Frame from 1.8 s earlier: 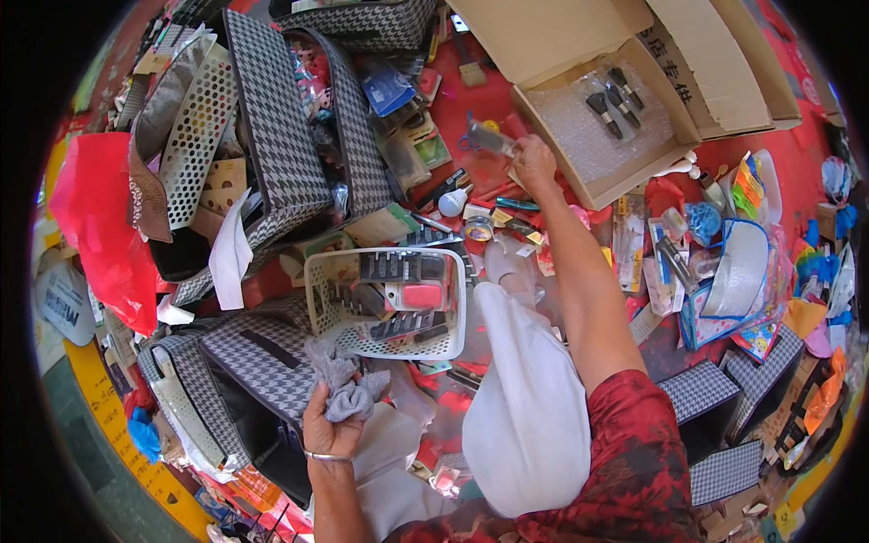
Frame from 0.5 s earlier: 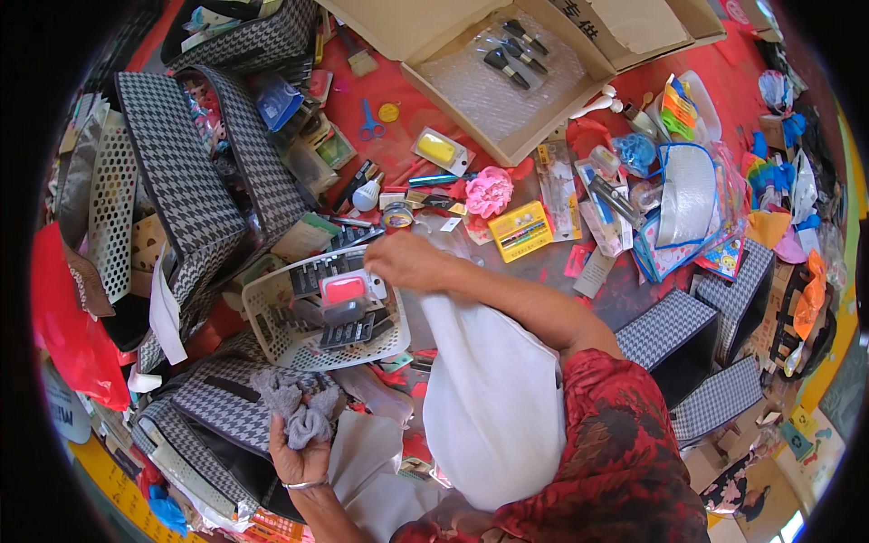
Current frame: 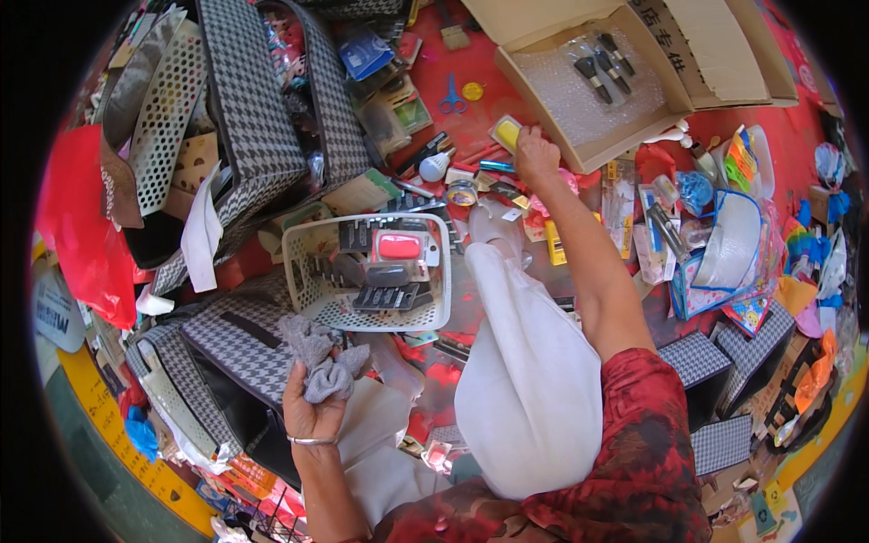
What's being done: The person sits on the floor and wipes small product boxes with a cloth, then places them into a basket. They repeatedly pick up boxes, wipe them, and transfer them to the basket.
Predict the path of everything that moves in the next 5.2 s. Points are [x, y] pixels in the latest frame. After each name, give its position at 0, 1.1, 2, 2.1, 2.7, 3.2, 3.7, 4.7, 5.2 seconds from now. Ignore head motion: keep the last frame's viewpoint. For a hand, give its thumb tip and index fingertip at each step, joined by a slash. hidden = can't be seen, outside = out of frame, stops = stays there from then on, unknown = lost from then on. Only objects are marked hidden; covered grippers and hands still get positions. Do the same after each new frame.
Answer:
grey wiping cloth: [323, 360] [329, 363] [343, 363] [343, 366] [329, 361] [334, 369] stops
open cardboard box with brushes: [592, 84] [595, 85] [573, 95] [570, 97] stops
packaged yellow item: [509, 133] [519, 220] stops
blue toothbrush blister pack: [365, 56] [365, 56] [365, 56] [365, 56] [364, 53] [393, 109] [437, 43] [401, 39] outside
left hand: [295, 360]/[314, 343] [300, 365]/[317, 345] [313, 364]/[333, 346] [313, 365]/[333, 346] [301, 368]/[321, 343] [307, 374]/[327, 349] [313, 369]/[333, 348] [313, 374]/[333, 347] [321, 374]/[338, 349]
right hand: [522, 148]/[528, 133] [574, 162]/[580, 159] [530, 165]/[536, 168] [526, 167]/[534, 170] [392, 74]/[366, 53] [449, 162]/[438, 141] [533, 63]/[525, 66] [404, 24]/[395, 24] [461, 3]/outside

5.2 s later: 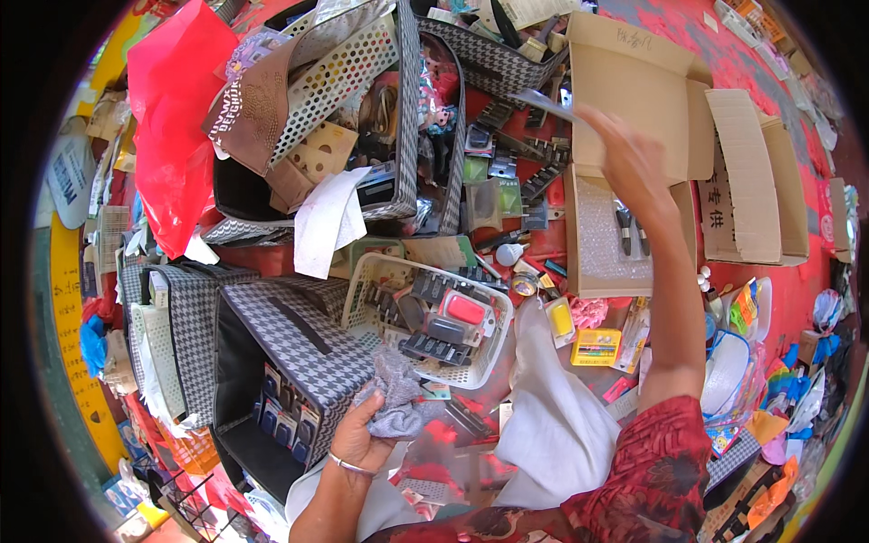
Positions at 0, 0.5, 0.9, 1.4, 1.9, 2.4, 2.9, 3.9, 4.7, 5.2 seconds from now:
blue toothbrush blister pack: [546, 105] [498, 120] [570, 229] [564, 164] [526, 205] [494, 87] [437, 103] stops
right hand: [605, 144]/[575, 117] [514, 127]/[521, 131] [616, 212]/[599, 201] [593, 208]/[600, 187] [534, 258]/[534, 244] [523, 134]/[524, 110] [429, 155]/[426, 120] [528, 189]/[515, 174] [519, 188]/[535, 164] [517, 180]/[520, 169]

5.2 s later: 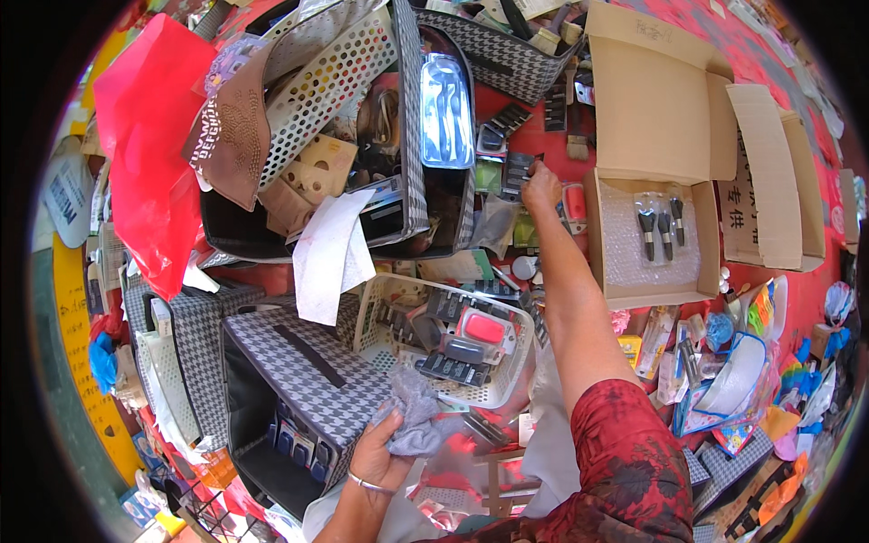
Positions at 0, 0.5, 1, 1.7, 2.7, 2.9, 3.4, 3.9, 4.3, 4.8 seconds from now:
dark oval item in white blister pack: [492, 140] [492, 140] [492, 140] [492, 140] [492, 140] [492, 140] [492, 140] [492, 140] [492, 140] [529, 167]
card of black hair clips: [509, 121] [509, 121] [509, 121] [509, 121] [509, 121] [509, 121] [515, 120] [536, 138] [537, 131] [537, 131]
card of black hair clips: hidden [557, 227] [553, 224] [553, 261] stops
right hand: [531, 181]/[534, 170] [563, 269]/[556, 262] [553, 226]/[568, 215] [533, 177]/[542, 177] [526, 170]/[531, 158] [489, 152]/[490, 123] [510, 151]/[505, 134] [541, 158]/[540, 167] [521, 146]/[523, 147] [546, 181]/[546, 176]

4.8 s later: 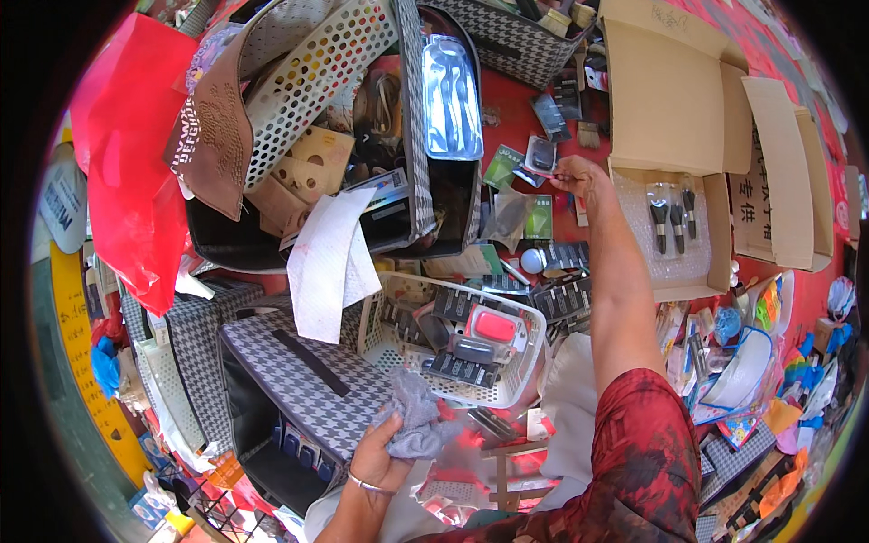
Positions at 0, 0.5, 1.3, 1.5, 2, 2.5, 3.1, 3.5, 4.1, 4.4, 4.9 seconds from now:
grey wiping cloth: [418, 418] [423, 424] [416, 414] [416, 414] [420, 417] [414, 414] [410, 408] [424, 424] [446, 436] stops
translucent packet with dark comb: [506, 217] [506, 217] [506, 217] [506, 217] [506, 217] [506, 217] [506, 217] [506, 217] [506, 217] [553, 236] [560, 232]
dark oval item in white blister pack: [540, 156] [558, 290] [576, 329] stops
card of black hair clips: [550, 115] [550, 115] [550, 115] [545, 120] [561, 284] [565, 285] [565, 285] [565, 285] hidden hidden hidden
card of black hair clips: [569, 98] [569, 98] [569, 98] [569, 98] [569, 98] [569, 98] [557, 110] [565, 242] hidden hidden hidden
left hand: [394, 416]/[411, 400] [400, 422]/[415, 405] [397, 414]/[411, 397] [395, 411]/[411, 396] [400, 416]/[413, 399] [393, 413]/[411, 398] [395, 408]/[407, 386] [405, 423]/[421, 405] [426, 437]/[438, 415] stops
right hand: [555, 169]/[555, 164] [583, 294]/[568, 295] [537, 156]/[537, 135] [550, 144]/[546, 135] [593, 278]/[587, 280] [560, 130]/[566, 116] [548, 135]/[554, 130] [593, 273]/[580, 267] [523, 237]/[513, 211] [542, 242]/[536, 232] [560, 221]/[548, 218]

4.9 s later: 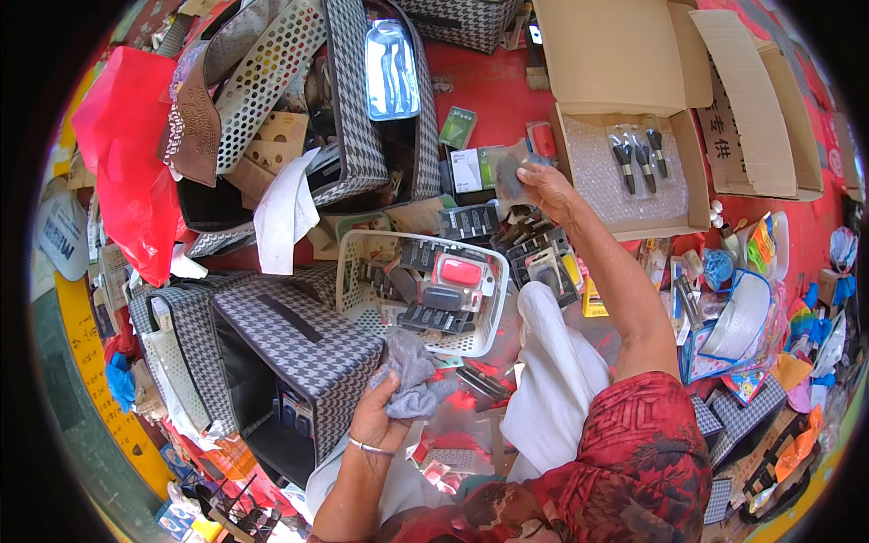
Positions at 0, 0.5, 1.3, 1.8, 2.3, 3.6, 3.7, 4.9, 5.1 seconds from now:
grey wiping cloth: [411, 376] [417, 381] [420, 382] [418, 384] [434, 386] [438, 380] [440, 379] [357, 342] [377, 397]
small green and white product box: [490, 166] [490, 166] [490, 166] [490, 169] [488, 151] [504, 185] [505, 185] [295, 517] [280, 537]
translucent packet with dark comb: [513, 176] [500, 174] [512, 143] [499, 117] stops
left hand: [395, 376]/[405, 357] [397, 382]/[411, 361] [399, 382]/[414, 362] [396, 382]/[411, 363] [419, 381]/[434, 365] [421, 377]/[433, 361] [421, 377]/[433, 361] [351, 354]/[362, 325] [350, 401]/[352, 359]
right hand: [517, 170]/[507, 169] [514, 174]/[501, 168] [511, 142]/[507, 144] [491, 175]/[497, 152] [493, 162]/[505, 122] [505, 188]/[532, 193] [506, 187]/[532, 191] [418, 338]/[402, 279] [312, 462]/[316, 414]

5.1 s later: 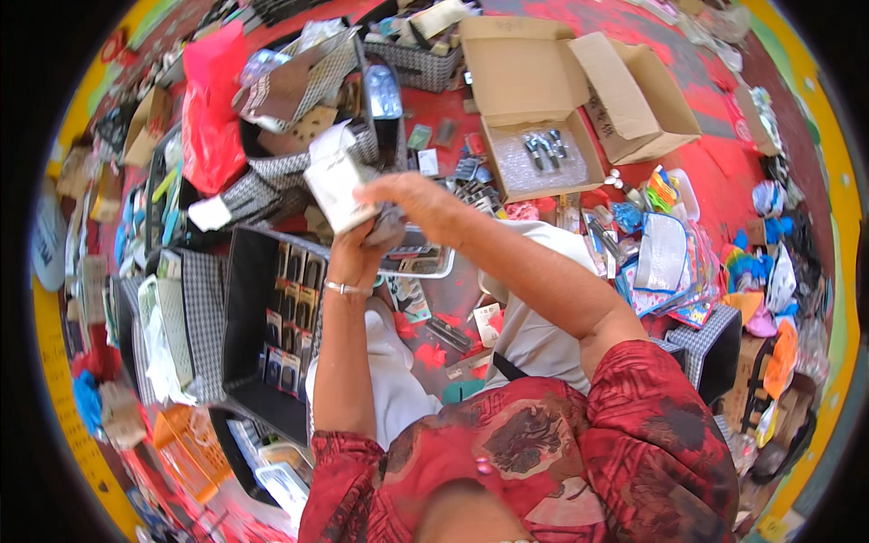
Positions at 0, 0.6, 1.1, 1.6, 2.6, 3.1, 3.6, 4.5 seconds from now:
grey wiping cloth: [384, 221] [364, 215] [393, 257] [391, 174] [366, 181] [388, 160] [405, 146] [343, 174]
small green and white product box: [341, 190] [359, 135] [321, 220] [318, 212] [344, 216] [331, 206] [356, 221] [337, 214]
left hand: [369, 218]/[372, 196] [339, 223]/[351, 211] [279, 220]/[304, 197] [291, 207]/[323, 180] [321, 211]/[343, 185] [306, 209]/[325, 184] [343, 218]/[339, 180] [314, 217]/[329, 200]
right hand: [361, 188]/[358, 194] [359, 136]/[349, 150] [329, 223]/[350, 215] [393, 156]/[384, 135] [355, 163]/[362, 161] [379, 134]/[379, 139] [395, 108]/[395, 120] [339, 177]/[349, 164]

